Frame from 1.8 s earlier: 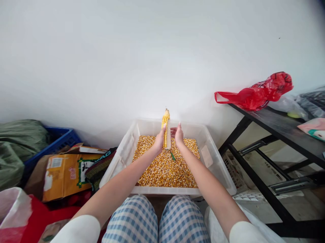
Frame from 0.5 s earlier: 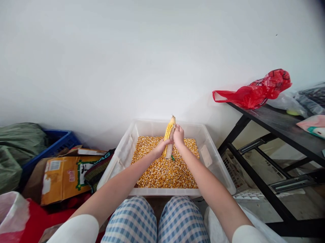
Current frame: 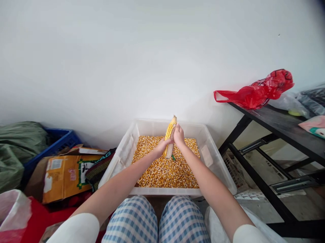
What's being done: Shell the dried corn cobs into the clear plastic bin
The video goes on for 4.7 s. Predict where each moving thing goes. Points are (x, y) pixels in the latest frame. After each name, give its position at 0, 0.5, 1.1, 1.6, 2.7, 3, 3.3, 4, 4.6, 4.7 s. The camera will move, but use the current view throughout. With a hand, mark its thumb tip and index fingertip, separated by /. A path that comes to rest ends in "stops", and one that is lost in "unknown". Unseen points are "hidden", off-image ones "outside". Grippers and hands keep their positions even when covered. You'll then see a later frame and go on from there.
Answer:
left hand: (173, 142)/(175, 142) (173, 143)/(174, 141) (173, 142)/(173, 143) (171, 140)/(173, 143) (168, 131)/(172, 140) (173, 137)/(172, 141) (173, 141)/(173, 140) (171, 137)/(173, 138) (169, 133)/(173, 139) (169, 132)/(173, 138)
right hand: (177, 123)/(173, 128) (174, 124)/(174, 123) (175, 122)/(173, 124) (172, 126)/(171, 123) (171, 129)/(172, 123) (169, 127)/(171, 124) (167, 134)/(169, 123) (167, 131)/(169, 125) (173, 126)/(178, 122) (172, 129)/(177, 123)

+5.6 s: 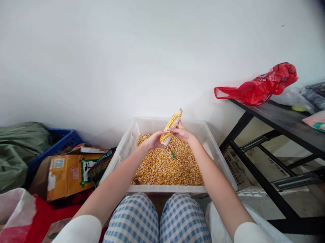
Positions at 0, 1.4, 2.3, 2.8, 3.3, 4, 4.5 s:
partly shelled corn cob: (171, 128) (179, 132) (181, 133) (181, 132) (176, 129) (154, 135) (152, 135)
left hand: (168, 134)/(171, 136) (174, 142)/(179, 137) (180, 143)/(183, 139) (179, 145)/(181, 140) (168, 133)/(168, 131) (150, 121)/(152, 122) (140, 120)/(150, 122)
right hand: (169, 131)/(172, 118) (186, 117)/(182, 122) (187, 118)/(185, 122) (190, 118)/(186, 123) (188, 121)/(183, 122) (150, 146)/(152, 142) (152, 147)/(155, 141)

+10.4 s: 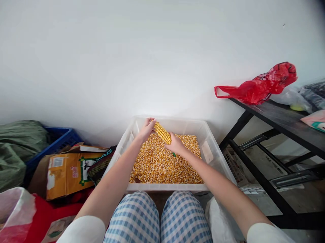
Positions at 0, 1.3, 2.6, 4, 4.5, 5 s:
left hand: (156, 120)/(155, 121) (155, 119)/(158, 120) (157, 122)/(156, 122) (159, 123)/(159, 122) (159, 124)/(159, 123) (162, 125)/(160, 125)

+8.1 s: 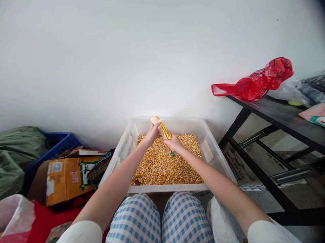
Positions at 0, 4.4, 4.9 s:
partly shelled corn cob: (163, 130) (167, 140) (169, 134)
right hand: (164, 141)/(164, 137) (173, 123)/(171, 124) (175, 122)/(173, 124)

